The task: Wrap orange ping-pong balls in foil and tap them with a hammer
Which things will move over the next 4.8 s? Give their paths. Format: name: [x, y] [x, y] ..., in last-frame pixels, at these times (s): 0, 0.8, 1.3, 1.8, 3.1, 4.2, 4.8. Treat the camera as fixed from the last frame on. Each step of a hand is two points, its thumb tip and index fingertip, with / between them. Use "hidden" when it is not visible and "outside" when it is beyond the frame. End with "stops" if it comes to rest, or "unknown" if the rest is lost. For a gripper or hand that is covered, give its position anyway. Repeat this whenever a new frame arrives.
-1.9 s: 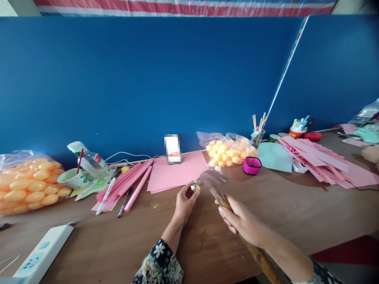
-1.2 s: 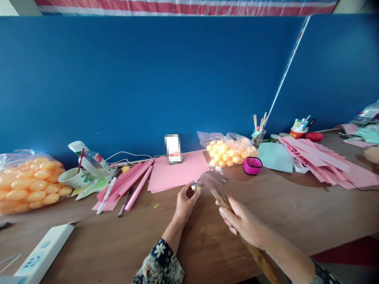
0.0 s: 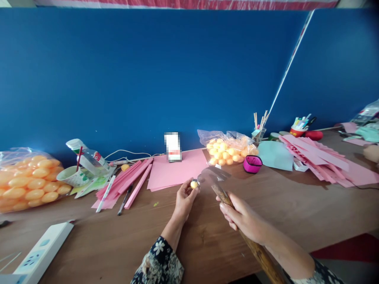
claw hammer with wooden handle: [243, 231] [244, 232] [263, 212] [278, 210] [286, 199] stops
right hand: [222, 202]/[219, 204] [223, 203]/[218, 204] [255, 212]/[251, 207] [273, 210]/[270, 202] [268, 198]/[263, 192] [268, 194]/[258, 185] [248, 180]/[241, 176]

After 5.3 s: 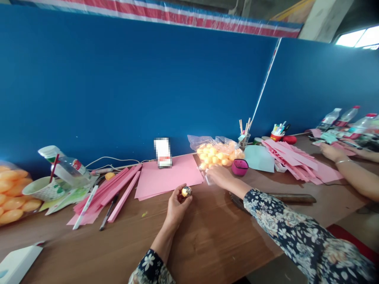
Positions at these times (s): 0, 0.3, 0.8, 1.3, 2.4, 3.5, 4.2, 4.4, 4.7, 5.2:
left hand: [192, 196]/[187, 184] [192, 197]/[187, 184] [192, 196]/[187, 184] [192, 196]/[187, 184] [189, 194]/[184, 182] [184, 190]/[179, 183] [182, 190]/[179, 185] stops
right hand: [211, 176]/[211, 178] [210, 176]/[211, 178] [209, 175]/[210, 178] [210, 173]/[211, 176] [193, 182]/[193, 184] [190, 188]/[190, 189] [190, 188]/[189, 191] [190, 189]/[189, 191] stops

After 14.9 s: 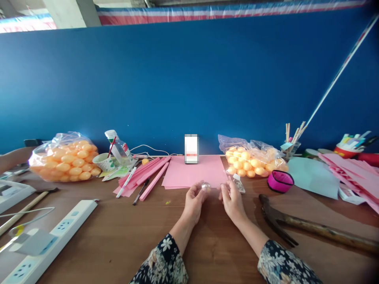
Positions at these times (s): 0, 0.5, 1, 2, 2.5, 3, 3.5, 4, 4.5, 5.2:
right hand: [222, 183]/[221, 187] [215, 190]/[217, 192] [216, 189]/[216, 191] [219, 189]/[216, 190] [217, 189]/[217, 190] [216, 190]/[214, 191] [214, 192]/[212, 193] stops

